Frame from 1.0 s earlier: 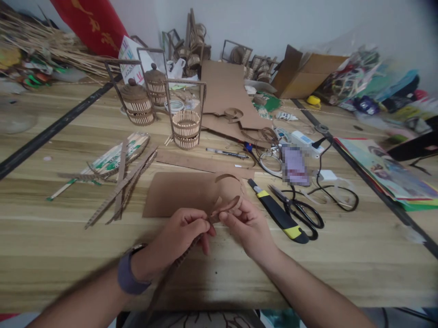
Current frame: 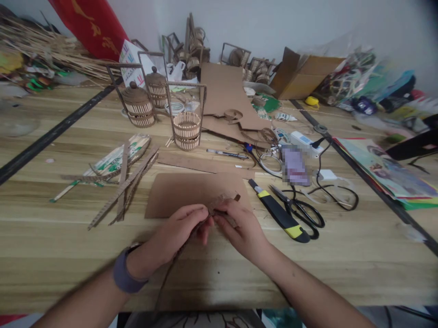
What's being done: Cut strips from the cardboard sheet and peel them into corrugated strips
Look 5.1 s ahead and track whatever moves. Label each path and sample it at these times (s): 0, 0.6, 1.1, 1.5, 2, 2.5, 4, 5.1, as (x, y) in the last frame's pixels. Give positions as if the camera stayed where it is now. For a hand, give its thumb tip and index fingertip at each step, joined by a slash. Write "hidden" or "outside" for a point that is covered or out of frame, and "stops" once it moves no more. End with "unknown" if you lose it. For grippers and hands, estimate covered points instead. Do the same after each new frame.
long corrugated cardboard strip: (179, 252) (197, 216) (194, 247) (181, 238) (190, 244) (183, 246) (201, 256) (201, 259)
curled brown paper liner strip: (233, 199) (220, 202) (230, 199) (223, 184) (213, 183) (214, 189) (212, 192) (215, 195)
black scissors: (298, 208) (298, 208) (298, 208) (298, 208) (291, 203) (326, 206) (257, 252) (262, 254)
left hand: (208, 210)/(208, 228) (208, 212)/(211, 211) (213, 218)/(220, 212) (207, 207)/(208, 203) (207, 201)/(207, 197) (208, 201)/(209, 198) (209, 213)/(216, 212) (209, 213)/(216, 218)
right hand: (216, 214)/(209, 213) (218, 214)/(210, 209) (218, 225)/(210, 222) (219, 209)/(214, 195) (296, 211)/(292, 200) (319, 206)/(319, 192) (236, 262)/(238, 243) (240, 272)/(237, 256)

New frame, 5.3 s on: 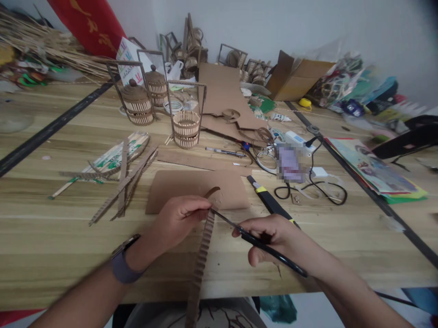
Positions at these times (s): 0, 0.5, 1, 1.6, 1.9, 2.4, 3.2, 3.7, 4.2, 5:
long corrugated cardboard strip: (203, 251) (197, 249) (201, 250) (200, 252) (202, 252) (203, 253) (193, 245) (193, 251) (204, 242) (194, 244)
curled brown paper liner strip: (213, 190) (214, 188) (214, 190) (214, 191) (214, 190) (220, 195) (221, 189) (214, 174) (224, 173) (217, 179)
black scissors: (259, 241) (277, 205) (269, 221) (256, 249) (258, 249) (259, 246) (298, 199) stops
left hand: (211, 210)/(217, 214) (208, 207)/(213, 205) (210, 206)/(214, 207) (210, 207)/(215, 209) (210, 208)/(217, 211) (212, 215)/(219, 217) (207, 199)/(215, 195) (216, 215)/(218, 190) (219, 210)/(215, 221) (213, 216)/(214, 230)
right hand: (237, 258)/(234, 247) (263, 202)/(260, 190) unknown

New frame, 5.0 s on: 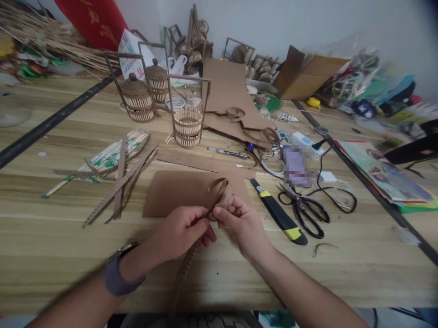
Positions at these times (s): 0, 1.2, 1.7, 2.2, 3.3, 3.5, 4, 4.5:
long corrugated cardboard strip: (192, 252) (191, 250) (187, 258) (192, 256) (182, 261) (180, 262) (176, 264) (173, 263)
curled brown paper liner strip: (219, 182) (222, 175) (231, 172) (234, 175) (235, 188) (231, 178) (228, 181) (236, 182)
left hand: (213, 222)/(214, 237) (213, 213)/(209, 229) (213, 214)/(211, 230) (216, 217)/(214, 230) (216, 215)/(218, 227) (213, 215)/(214, 227) (212, 217)/(216, 228) (210, 218)/(211, 230)
right hand: (213, 209)/(221, 214) (211, 210)/(212, 216) (216, 210)/(212, 213) (219, 207)/(217, 210) (219, 218)/(209, 216) (217, 219)/(208, 217) (225, 201)/(222, 206) (217, 218)/(210, 218)

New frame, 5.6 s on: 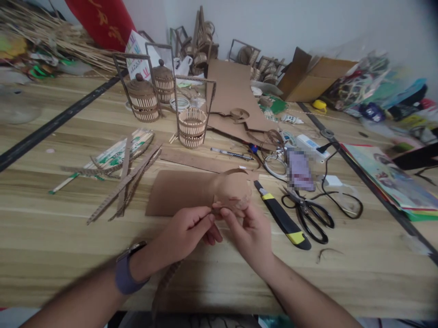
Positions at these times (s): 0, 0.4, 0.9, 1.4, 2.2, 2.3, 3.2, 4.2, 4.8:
long corrugated cardboard strip: (173, 267) (174, 267) (171, 267) (171, 269) (170, 270) (167, 271) (165, 276) (163, 280) (161, 278)
curled brown paper liner strip: (233, 171) (233, 174) (229, 180) (217, 185) (221, 188) (221, 189) (223, 188) (224, 183) (228, 190)
left hand: (220, 215)/(219, 235) (220, 214)/(223, 225) (218, 219)/(220, 232) (213, 213)/(211, 228) (216, 219)/(217, 231) (219, 216)/(218, 230) (219, 215)/(216, 230) stops
right hand: (222, 208)/(219, 207) (222, 215)/(216, 211) (229, 200)/(228, 206) (218, 218)/(213, 222) (225, 204)/(235, 200) (223, 207)/(234, 203) (224, 214)/(231, 215) (233, 204)/(242, 202) (232, 198)/(230, 202)

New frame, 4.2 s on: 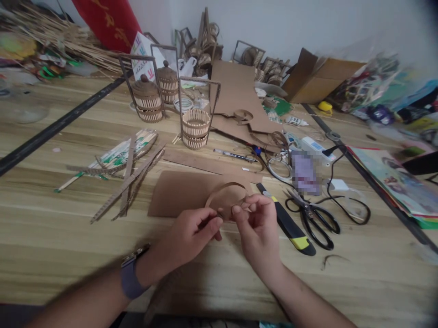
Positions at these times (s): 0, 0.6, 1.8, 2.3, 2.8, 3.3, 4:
long corrugated cardboard strip: (164, 282) (162, 280) (142, 155) (130, 143) (126, 150) hidden hidden
curled brown paper liner strip: (227, 185) (231, 192) (253, 193) (271, 176) (332, 156) (359, 163) hidden
bunch of thin cardboard strips: (129, 180) (129, 180) (142, 159) (129, 149) (123, 155) (136, 160) (127, 168)
left hand: (223, 219)/(219, 235) (225, 222)/(217, 236) (137, 178)/(134, 164) (133, 155)/(133, 156) (142, 155)/(136, 150) (140, 156)/(128, 146) (196, 205)/(194, 184)
right hand: (236, 207)/(245, 205) (235, 201)/(233, 205) (253, 192)/(245, 190) (259, 196)/(247, 193) (319, 178)/(304, 171) (352, 183)/(346, 170) (296, 141)/(291, 132)

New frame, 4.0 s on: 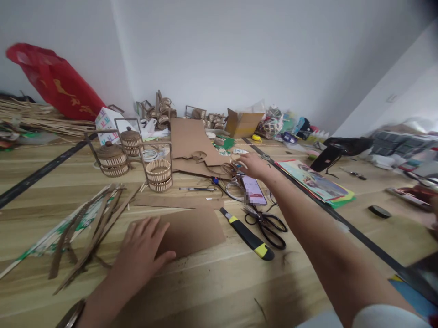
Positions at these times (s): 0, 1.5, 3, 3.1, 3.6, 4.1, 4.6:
rectangular cardboard sheet: (178, 233) (181, 240) (184, 230) stops
wide flat cardboard strip: (178, 202) (182, 200) (186, 236) (188, 235) (191, 231) (187, 234) (187, 237)
left hand: (170, 248)/(167, 225) (166, 273)/(168, 227) (161, 263)/(163, 225) (161, 263)/(163, 225) (166, 258)/(163, 222) (152, 251)/(159, 235) (148, 257)/(157, 241)
right hand: (240, 168)/(235, 162) (207, 207)/(203, 198) (216, 247)/(210, 218) (230, 239)/(226, 217) (227, 225)/(222, 211) (220, 229)/(214, 216) (223, 231)/(217, 219)

